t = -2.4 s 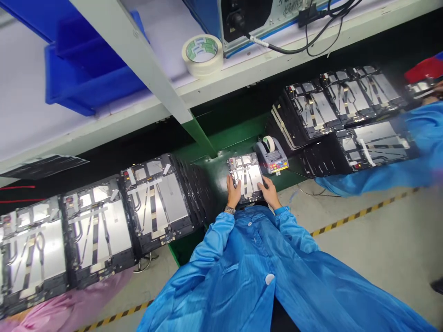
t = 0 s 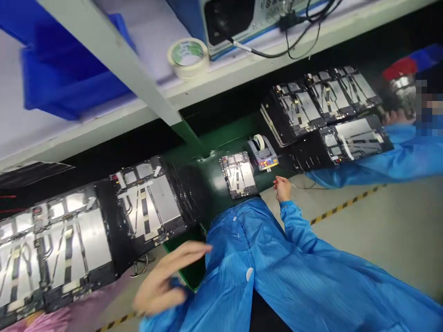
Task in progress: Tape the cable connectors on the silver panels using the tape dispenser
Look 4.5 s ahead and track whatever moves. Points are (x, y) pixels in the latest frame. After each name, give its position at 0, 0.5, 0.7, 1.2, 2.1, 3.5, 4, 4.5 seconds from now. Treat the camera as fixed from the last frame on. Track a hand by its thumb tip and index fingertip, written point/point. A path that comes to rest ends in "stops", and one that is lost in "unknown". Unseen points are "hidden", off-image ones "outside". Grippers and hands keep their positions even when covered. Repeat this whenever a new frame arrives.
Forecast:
strip of white tape: hidden (269, 171) (273, 171) (268, 178) hidden (233, 140) (232, 148) (233, 147)
left hand: (176, 308)/(195, 262) (234, 188)/(236, 187) (230, 185)/(231, 184) (242, 160)/(239, 152) (242, 160)/(243, 161) (238, 162)/(232, 157) stops
right hand: (275, 173)/(277, 177) (269, 169)/(271, 171) (272, 171)/(273, 172) (269, 179)/(276, 180) (259, 178)/(266, 169) (240, 160)/(236, 141) (244, 159)/(234, 148) (243, 159)/(234, 148)

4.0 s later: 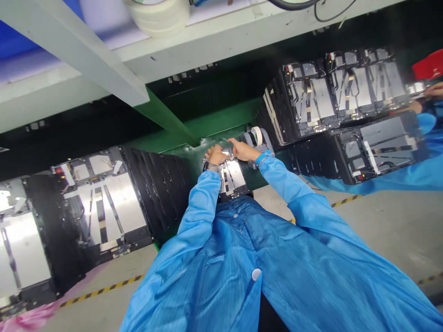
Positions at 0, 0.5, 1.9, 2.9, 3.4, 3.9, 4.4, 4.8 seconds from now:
strip of white tape: (225, 140) (226, 139) (238, 135) hidden hidden hidden (204, 153) (197, 154)
left hand: (230, 158)/(223, 151) (231, 157)/(223, 150) (226, 154)/(215, 146) (210, 166)/(206, 164) stops
right hand: (237, 155)/(227, 140) (236, 154)/(227, 139) (234, 153)/(238, 136) (219, 165)/(209, 154) (219, 166)/(208, 158) (219, 168)/(209, 159) (216, 162)/(204, 154) (213, 163)/(199, 155)

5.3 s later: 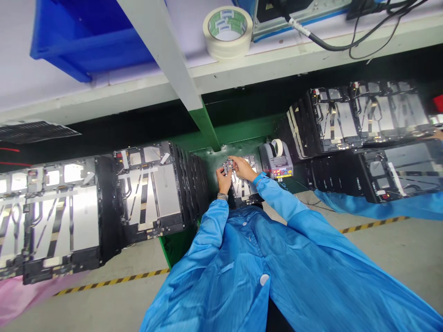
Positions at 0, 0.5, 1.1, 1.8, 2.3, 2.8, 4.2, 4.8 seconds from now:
silver panel with cables: (242, 181) (242, 180) (242, 180) (242, 180) (241, 181) (242, 181) (245, 181) (174, 183)
left hand: (230, 170)/(224, 168) (230, 170)/(220, 165) (230, 170)/(232, 166) (231, 170)/(232, 166) (231, 169)/(232, 166) (232, 169)/(231, 167) (243, 191)/(231, 180) (139, 221)/(117, 192)
right hand: (237, 167)/(228, 157) (235, 177)/(234, 170) (235, 175)/(233, 169) (238, 175)/(234, 173) (238, 177)/(231, 170) (254, 180)/(249, 172) (255, 187)/(257, 177) (196, 229)/(202, 185)

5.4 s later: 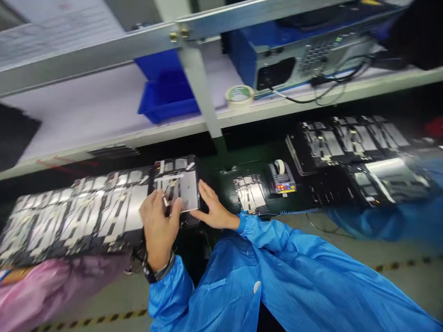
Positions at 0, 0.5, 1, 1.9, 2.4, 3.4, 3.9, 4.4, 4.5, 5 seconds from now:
strip of white tape: hidden hidden hidden (291, 196) (284, 201) (264, 180) (255, 170) (253, 170) (252, 169) (249, 167)
left hand: (182, 202)/(172, 188) (248, 203)/(242, 197) (250, 198)/(245, 194) (247, 183)/(241, 176) (260, 181)/(255, 174) (252, 183)/(252, 176) stops
right hand: (189, 216)/(197, 182) (265, 199)/(267, 195) (261, 201)/(263, 195) (289, 196)/(291, 199) (285, 202)/(292, 203) (255, 181)/(260, 170) (259, 183)/(255, 170) (258, 184)/(252, 171) stops

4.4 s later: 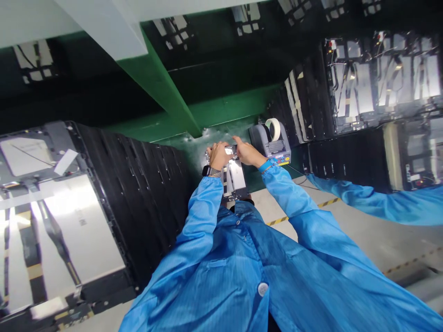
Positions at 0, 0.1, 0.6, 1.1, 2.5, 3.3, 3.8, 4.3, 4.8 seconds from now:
left hand: (234, 154)/(231, 148) (234, 154)/(231, 149) (234, 153)/(231, 149) (236, 155)/(231, 148) (212, 161)/(208, 158) (212, 160)/(207, 157) (212, 160)/(202, 152) (212, 161)/(213, 158) (212, 160)/(213, 157)
right hand: (241, 156)/(232, 137) (239, 156)/(232, 135) (236, 155)/(230, 133) (239, 150)/(252, 137) (214, 159)/(203, 150) (216, 164)/(216, 154) (218, 168)/(213, 161) (220, 163)/(213, 161) (219, 170)/(212, 163)

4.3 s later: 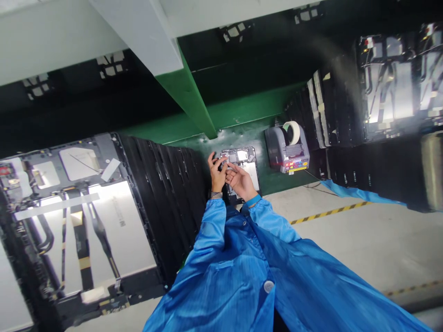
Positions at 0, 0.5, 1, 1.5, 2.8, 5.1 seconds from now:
silver panel with cables: (239, 174) (239, 173) (239, 176) (242, 175) outside outside
left hand: (227, 162)/(228, 159) (227, 162)/(228, 159) (228, 160)/(227, 159) (240, 185)/(227, 176) outside unknown
right hand: (235, 165)/(229, 163) (234, 172)/(227, 164) (246, 167)/(240, 157) (254, 185)/(256, 174) (248, 190)/(245, 183) unknown

